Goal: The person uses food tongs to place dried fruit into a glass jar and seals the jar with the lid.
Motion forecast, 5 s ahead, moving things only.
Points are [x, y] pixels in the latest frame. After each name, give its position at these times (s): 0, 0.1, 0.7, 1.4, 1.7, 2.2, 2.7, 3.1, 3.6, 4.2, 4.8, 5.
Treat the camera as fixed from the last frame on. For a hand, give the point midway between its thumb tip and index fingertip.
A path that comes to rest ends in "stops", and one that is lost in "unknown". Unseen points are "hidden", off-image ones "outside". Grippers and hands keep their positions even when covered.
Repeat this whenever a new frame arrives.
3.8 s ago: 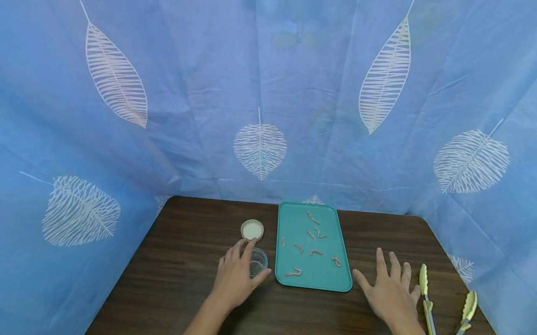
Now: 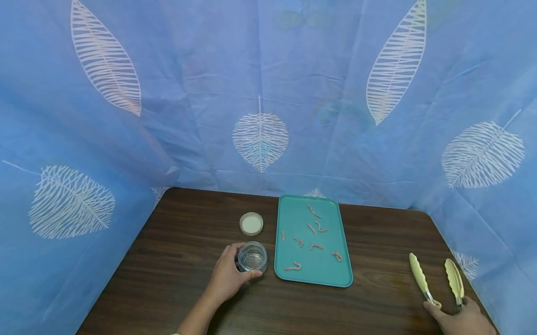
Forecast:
yellow-tipped metal food tongs: hidden [446, 300] [421, 290] [384, 285] [375, 281] [363, 276] [363, 275] [364, 275] [364, 275] [359, 273] [334, 266] [325, 267]

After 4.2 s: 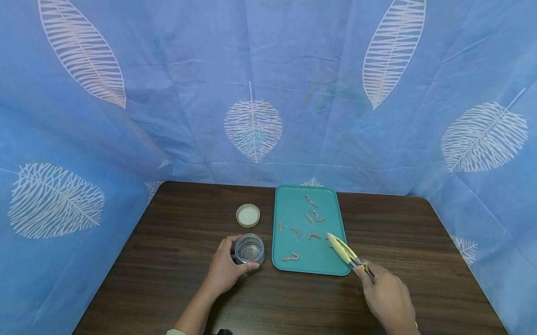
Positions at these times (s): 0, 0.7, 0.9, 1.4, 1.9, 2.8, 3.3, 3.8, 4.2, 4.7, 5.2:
yellow-tipped metal food tongs: [357, 263] [330, 258] [320, 259] [294, 264] [285, 266] [302, 257] [330, 250] [340, 257] [341, 260] [337, 261] [335, 261]
looped pink dried fruit strip: [329, 239] hidden hidden hidden [249, 243] [250, 254] stops
right hand: [365, 266] [338, 259] [326, 258] [298, 263] [290, 265] [309, 255] [336, 251] [347, 257] [349, 263] [346, 264] [344, 265]

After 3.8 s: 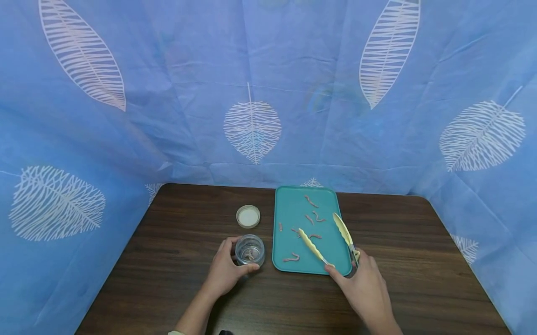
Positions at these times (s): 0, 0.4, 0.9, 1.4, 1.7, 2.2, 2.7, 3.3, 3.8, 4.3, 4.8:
yellow-tipped metal food tongs: [340, 257] [341, 260] [337, 261] [335, 261] [335, 261] [334, 262] [334, 263] [335, 260] [333, 258] [324, 257] [312, 258]
arched pink dried fruit strip: [315, 236] [315, 236] [315, 236] [315, 236] [315, 236] [311, 235] [311, 235] [310, 232] [307, 227] [295, 224] [282, 225]
right hand: [347, 257] [349, 263] [346, 264] [344, 264] [342, 264] [341, 265] [341, 265] [341, 264] [338, 259] [328, 257] [316, 260]

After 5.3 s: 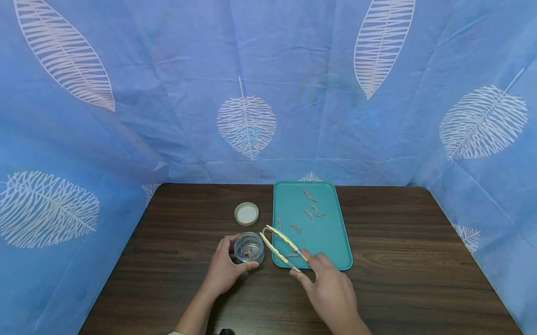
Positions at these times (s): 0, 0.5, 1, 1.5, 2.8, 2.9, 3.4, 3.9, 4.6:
yellow-tipped metal food tongs: [297, 261] [283, 270] [281, 270] [288, 268] [326, 270] [325, 270] [319, 273] stops
arched pink dried fruit strip: [263, 230] [248, 240] [252, 248] [252, 248] hidden hidden hidden hidden hidden
right hand: [301, 262] [287, 271] [286, 271] [292, 268] [335, 274] [333, 274] [328, 275] stops

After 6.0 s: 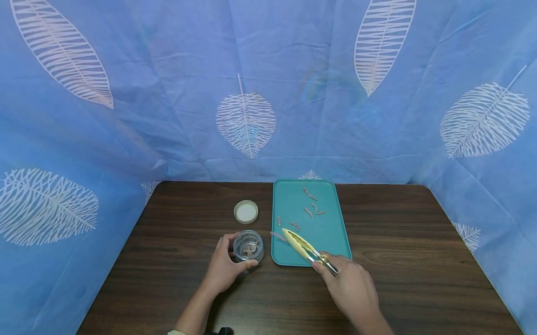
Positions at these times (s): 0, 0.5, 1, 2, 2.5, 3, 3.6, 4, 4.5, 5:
yellow-tipped metal food tongs: [315, 258] [305, 257] [292, 260] [288, 261] [293, 261] [298, 260] [316, 253] [323, 254] stops
hook-shaped pink dried fruit strip: [280, 237] [267, 237] [253, 242] [248, 249] hidden hidden hidden hidden hidden hidden
right hand: [323, 260] [310, 259] [296, 262] [293, 262] [297, 261] [305, 260] [325, 255] [332, 254] [329, 252] [329, 251]

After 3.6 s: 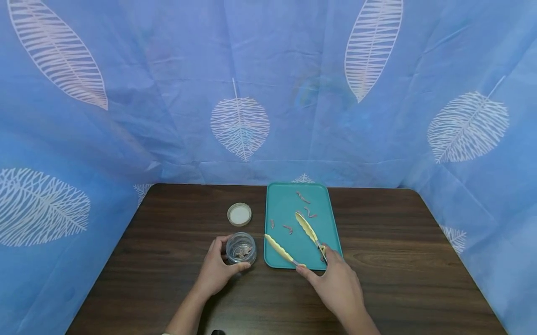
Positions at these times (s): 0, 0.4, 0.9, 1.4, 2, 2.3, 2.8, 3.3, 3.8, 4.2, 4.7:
yellow-tipped metal food tongs: [308, 255] [315, 256] [314, 253] [313, 252] [313, 251] [312, 252] [314, 251] [326, 251] [332, 252] [332, 252] [325, 255]
short kinked pink dried fruit strip: [288, 229] [288, 229] [288, 229] [288, 229] [289, 228] [287, 228] [287, 229] [299, 228] [306, 228] [304, 229] [297, 231]
right hand: [317, 256] [324, 256] [321, 254] [321, 253] [319, 253] [320, 254] [322, 255] [334, 255] [340, 255] [340, 255] [334, 258]

